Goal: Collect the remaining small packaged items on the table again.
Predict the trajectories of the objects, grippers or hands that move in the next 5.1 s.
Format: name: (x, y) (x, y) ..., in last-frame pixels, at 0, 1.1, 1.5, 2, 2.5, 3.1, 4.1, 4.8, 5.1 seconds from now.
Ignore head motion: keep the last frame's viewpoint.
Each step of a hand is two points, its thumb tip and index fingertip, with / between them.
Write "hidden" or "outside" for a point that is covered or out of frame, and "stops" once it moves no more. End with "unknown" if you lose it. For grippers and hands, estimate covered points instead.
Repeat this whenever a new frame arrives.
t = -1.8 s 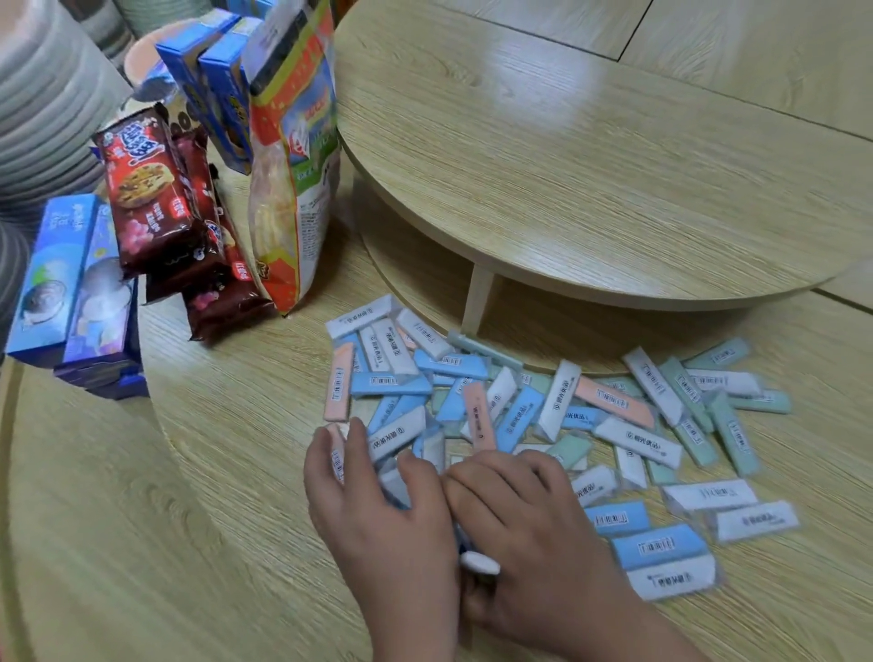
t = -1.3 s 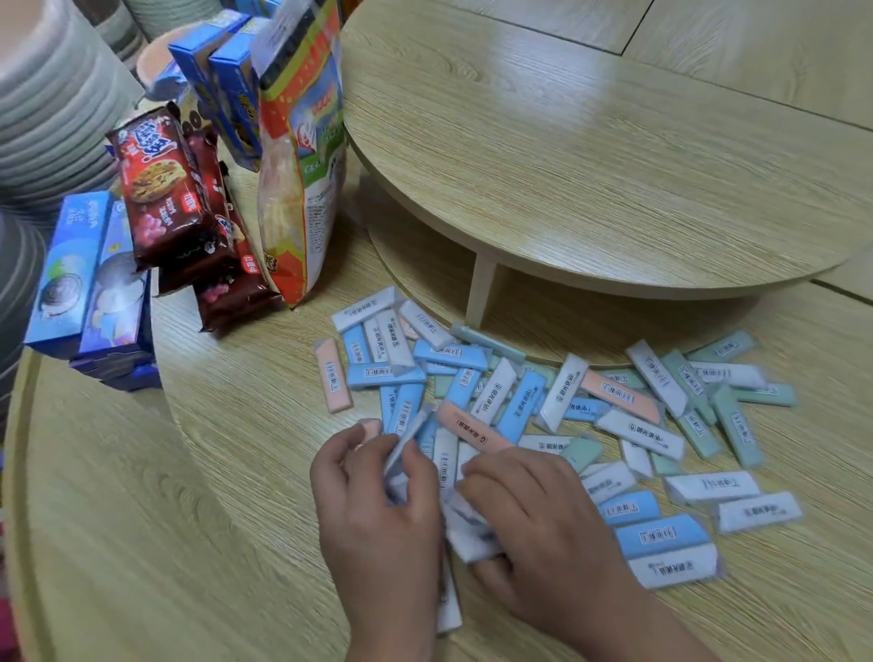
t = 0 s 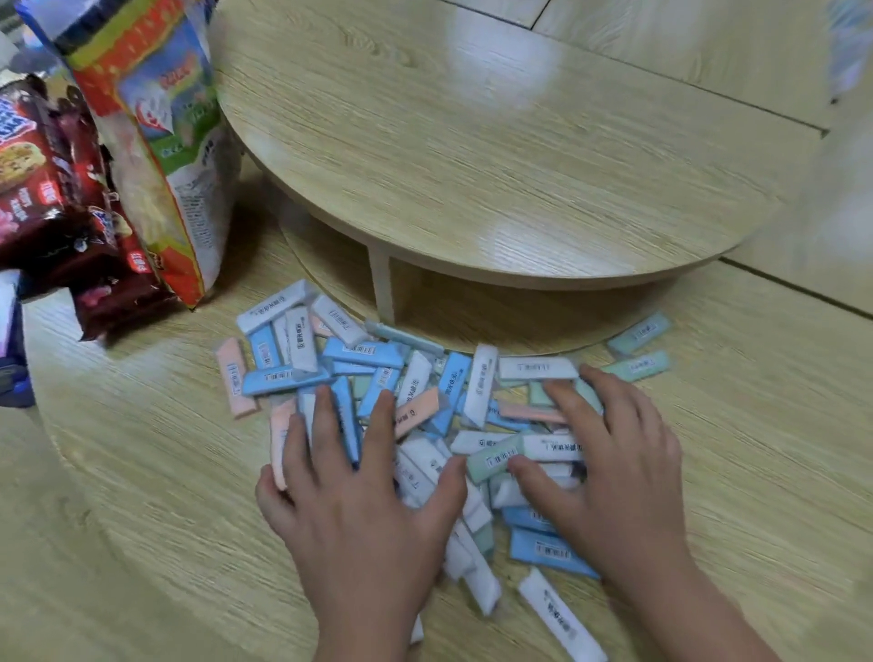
bunch of pastel wrapped erasers: (464, 457) (463, 457) (452, 454) (432, 439) (428, 431) (421, 423) (419, 418) (435, 406) (443, 400)
left hand: (453, 465)/(386, 408) (397, 436)/(346, 413) (397, 440)/(345, 416) (398, 414)/(294, 420) (370, 380)/(329, 412) (396, 387)/(368, 416) (430, 390)/(443, 379) (448, 380)/(472, 367) (450, 373)/(474, 362)
right hand: (515, 457)/(550, 389) (531, 416)/(556, 372) (491, 422)/(525, 371) (464, 420)/(491, 371) (462, 421)/(484, 375) (442, 418)/(451, 372) (448, 409)/(417, 374) (447, 406)/(439, 349) (449, 402)/(445, 344)

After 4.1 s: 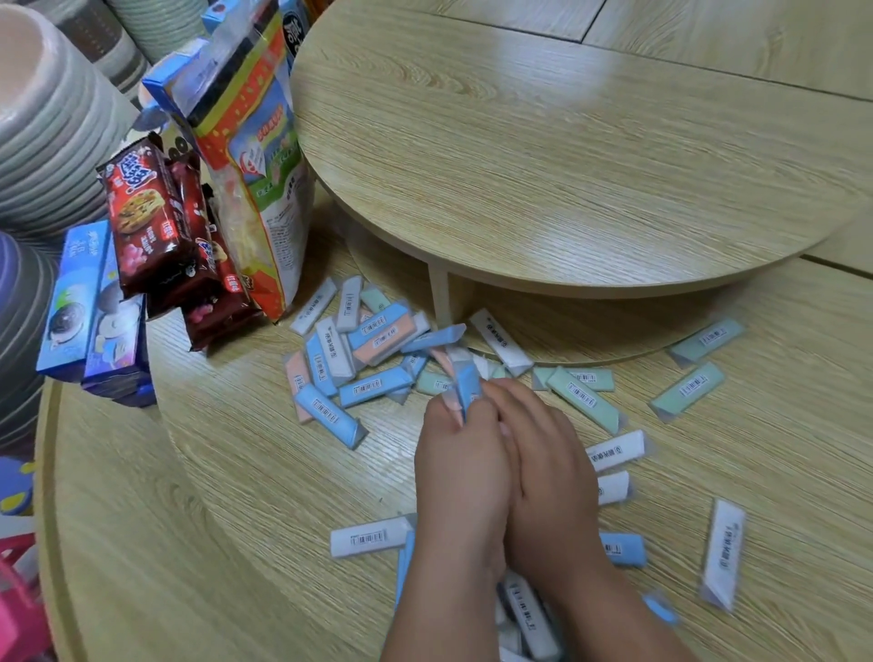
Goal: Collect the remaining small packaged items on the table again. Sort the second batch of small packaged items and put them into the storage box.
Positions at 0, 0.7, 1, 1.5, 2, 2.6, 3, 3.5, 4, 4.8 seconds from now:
bunch of pastel wrapped erasers: (477, 423) (491, 411) (498, 405) (523, 406) (742, 468) outside outside outside outside (850, 91)
left hand: (488, 397)/(499, 386) (504, 387)/(528, 374) (506, 380)/(530, 370) (546, 394)/(584, 378) (838, 480)/outside unknown
right hand: (506, 414)/(474, 381) (504, 411)/(496, 358) (506, 408)/(501, 353) (545, 426)/(537, 355) (865, 539)/(812, 431) unknown

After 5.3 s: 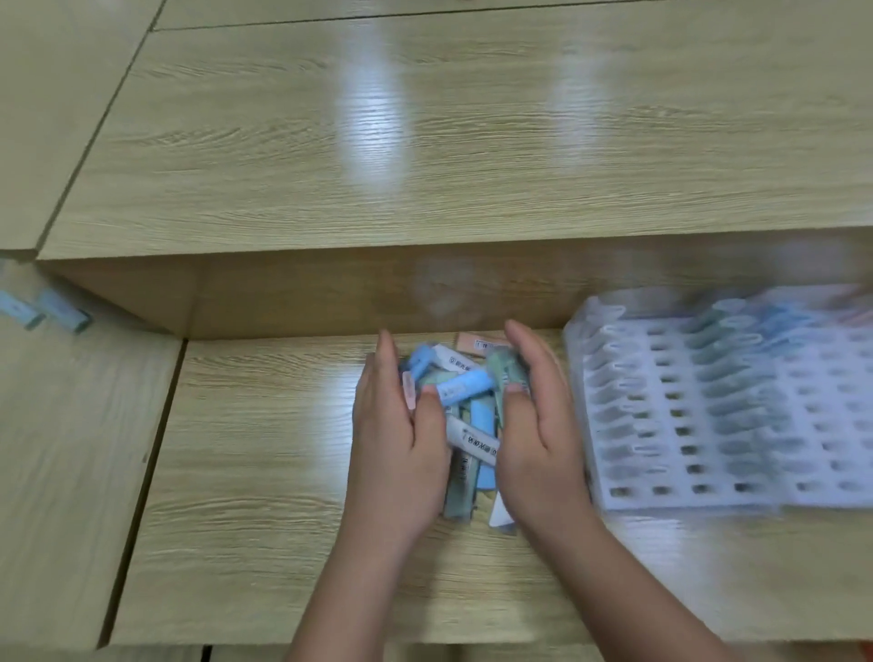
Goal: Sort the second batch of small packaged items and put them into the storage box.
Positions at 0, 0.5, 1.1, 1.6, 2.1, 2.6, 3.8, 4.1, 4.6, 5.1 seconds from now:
bunch of pastel wrapped erasers: (468, 416) (453, 429) stops
white wrapped eraser: (472, 440) (352, 516) (343, 497) (345, 519) (349, 548) (692, 478) (639, 498) stops
green wrapped eraser: (461, 489) (455, 486) (452, 458) (531, 479) (831, 501) (822, 480) (774, 492) (765, 494) stops
green wrapped eraser: hidden (526, 387) (526, 387) (526, 387) (526, 387) (526, 387) (526, 387) (520, 378) (508, 362) (682, 334)
left hand: (424, 382)/(380, 324) (311, 415)/(313, 367) (388, 506)/(322, 446) (375, 519)/(339, 487) (407, 529)/(399, 509) (661, 479)/(705, 424) (589, 491)/(596, 465) (462, 371)/(451, 343) (484, 373)/(476, 363) (512, 408)/(502, 381)
right hand: (516, 385)/(502, 324) (529, 500)/(506, 440) (443, 493)/(460, 414) (536, 516)/(541, 490) outside/(855, 509) outside/(864, 473) (727, 488)/(703, 453) (528, 381)/(520, 364) (510, 367)/(521, 368) (695, 327)/(705, 277)

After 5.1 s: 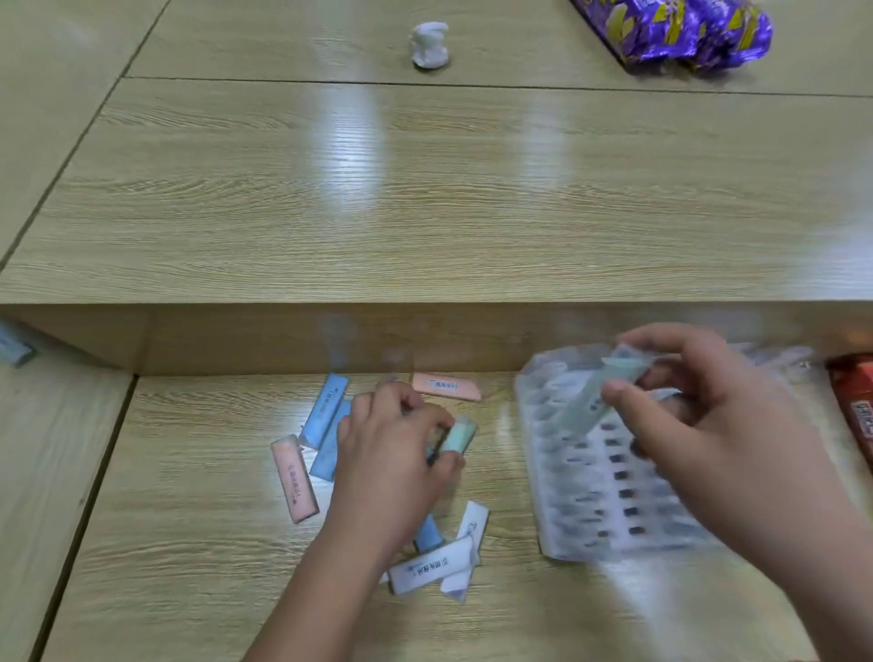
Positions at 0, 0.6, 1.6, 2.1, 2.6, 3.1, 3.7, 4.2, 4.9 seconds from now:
green wrapped eraser: (600, 392) (638, 362) (625, 364) stops
green wrapped eraser: (454, 442) (604, 366) (639, 369) (639, 377) stops
white wrapped eraser: (410, 402) (410, 402) (410, 402) (410, 402) (410, 402) (397, 388) (558, 357) (595, 367) (588, 367)
green wrapped eraser: hidden hidden (418, 423) (418, 423) (418, 423) (396, 423) (413, 390) (599, 377) (609, 377)
left hand: (462, 448)/(454, 421) (597, 380)/(598, 367) (644, 369)/(638, 361) (632, 379)/(634, 369) (405, 432)/(408, 411) (375, 427)/(380, 402) (400, 410)/(404, 389) (575, 380)/(598, 357) (598, 383)/(614, 362)
right hand: (608, 388)/(616, 346) (666, 353)/(650, 341) (654, 371)/(642, 358) (668, 371)/(648, 365) (632, 367)/(633, 370) (418, 405)/(415, 391) (558, 368)/(554, 349) (631, 358)/(615, 343) (615, 359)/(609, 355)

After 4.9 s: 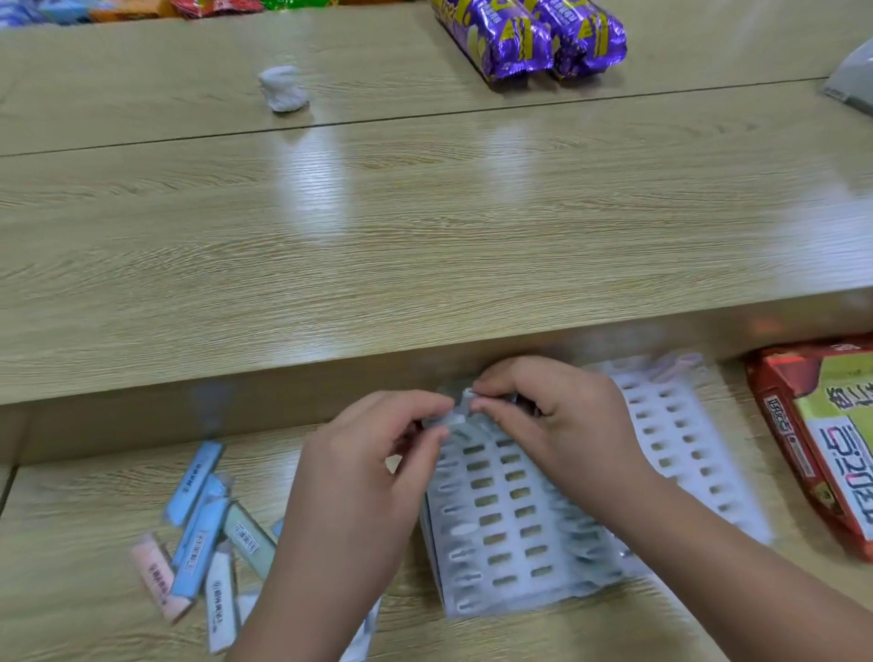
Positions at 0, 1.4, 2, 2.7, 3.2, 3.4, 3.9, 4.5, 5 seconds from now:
green wrapped eraser: (457, 424) hidden (522, 430) stops
pink wrapped eraser: (344, 433) (344, 433) (344, 433) (323, 455) (568, 413) (695, 405) (724, 392) (697, 380) (683, 379)
blue wrapped eraser: (199, 549) (199, 549) (187, 540) (176, 533) (345, 475) (512, 458) (660, 414) (615, 429) (602, 426)
left hand: (444, 433)/(459, 407) (493, 454)/(499, 445) (222, 513)/(221, 482) (208, 527)/(196, 523) (369, 483)/(363, 461) (508, 481)/(521, 439) (643, 431)/(654, 417) (601, 459)/(608, 442) (599, 468)/(594, 446)
right hand: (477, 397)/(477, 392) (596, 407)/(565, 390) (351, 493)/(333, 467) (347, 459)/(354, 454) (611, 421)/(592, 403) (756, 403)/(733, 385) (767, 388)/(761, 379) (735, 391)/(725, 375) (721, 401)/(711, 375)

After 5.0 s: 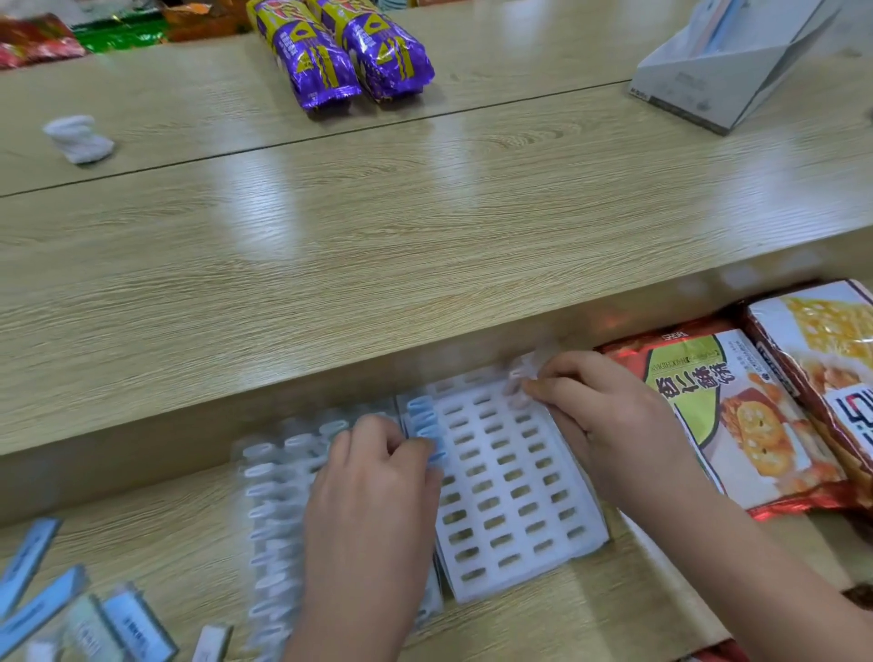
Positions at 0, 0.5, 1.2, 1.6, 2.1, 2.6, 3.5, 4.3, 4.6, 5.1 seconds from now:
blue wrapped eraser: (41, 610) (41, 610) (47, 593) outside (314, 482) (433, 491) (442, 491) (448, 482) stops
blue wrapped eraser: (138, 627) (138, 627) (130, 597) (94, 598) (461, 470) (459, 460) (440, 462) stops
left hand: (433, 493)/(424, 472) (312, 518)/(318, 491) (21, 624)/(30, 591) outside (313, 508)/(311, 518) (436, 510)/(439, 491) (441, 507)/(436, 487) (64, 595)/(71, 583) outside outside
right hand: (554, 407)/(537, 383) (443, 444)/(420, 415) (103, 613)/(118, 565) (57, 623)/(55, 587) (471, 464)/(456, 457) (471, 464)/(461, 443) (479, 477)/(453, 456) (194, 614)/(181, 581) outside/(95, 637) outside

